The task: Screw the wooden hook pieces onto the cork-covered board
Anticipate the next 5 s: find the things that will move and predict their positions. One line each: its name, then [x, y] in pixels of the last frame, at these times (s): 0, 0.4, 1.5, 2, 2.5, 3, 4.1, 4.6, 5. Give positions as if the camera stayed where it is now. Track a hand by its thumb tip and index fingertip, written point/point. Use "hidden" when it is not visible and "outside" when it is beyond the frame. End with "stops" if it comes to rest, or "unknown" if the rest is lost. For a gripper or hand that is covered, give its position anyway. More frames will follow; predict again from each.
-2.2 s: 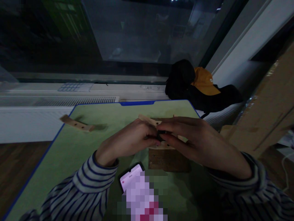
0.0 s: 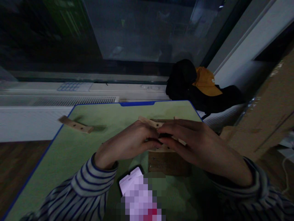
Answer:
left hand: [163, 146]/[164, 146] [165, 147]/[162, 146] [163, 147]/[162, 146] [164, 147]/[158, 146] [164, 146]/[162, 147] [162, 145]/[161, 145] [163, 146]/[157, 147] [164, 145]/[162, 147] [163, 145]/[163, 148]

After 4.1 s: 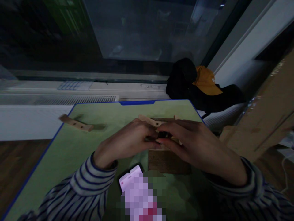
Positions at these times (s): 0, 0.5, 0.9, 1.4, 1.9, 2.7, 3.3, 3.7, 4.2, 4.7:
small black screwdriver: [162, 134] [162, 136] [163, 135] [160, 138] [159, 139] [159, 139] [158, 138] [161, 136] [162, 136] [158, 140]
left hand: [162, 145]/[157, 145] [164, 143]/[162, 145] [162, 144]/[162, 147] [163, 145]/[163, 147] [165, 146]/[163, 145] [164, 146]/[162, 146] [163, 146]/[167, 139] [161, 145]/[155, 148] [159, 143]/[160, 147] [161, 145]/[160, 145]
right hand: [161, 142]/[158, 133] [165, 142]/[156, 132] [164, 139]/[159, 131] [165, 142]/[157, 134] [164, 143]/[152, 134] [163, 144]/[154, 137] [162, 144]/[149, 132] [161, 141]/[155, 133] [162, 140]/[157, 134] [165, 145]/[153, 135]

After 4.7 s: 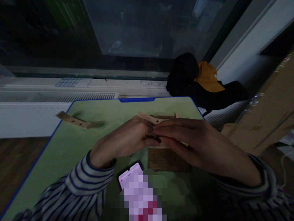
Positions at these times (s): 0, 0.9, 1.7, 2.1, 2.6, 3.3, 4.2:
small black screwdriver: [158, 138] [163, 134] [162, 134] [159, 138] stops
right hand: [165, 143]/[152, 133] [163, 139]/[160, 133] [164, 140]/[159, 130] [167, 141]/[157, 135] [164, 143]/[156, 133] [166, 144]/[152, 133] [165, 140]/[157, 132]

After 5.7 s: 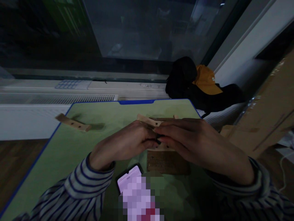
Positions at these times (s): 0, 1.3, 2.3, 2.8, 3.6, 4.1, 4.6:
right hand: [164, 141]/[157, 133] [167, 145]/[156, 140] [189, 153]/[177, 145] [187, 148]/[183, 148] [180, 137]/[163, 125] [166, 145]/[156, 140] [167, 141]/[159, 135]

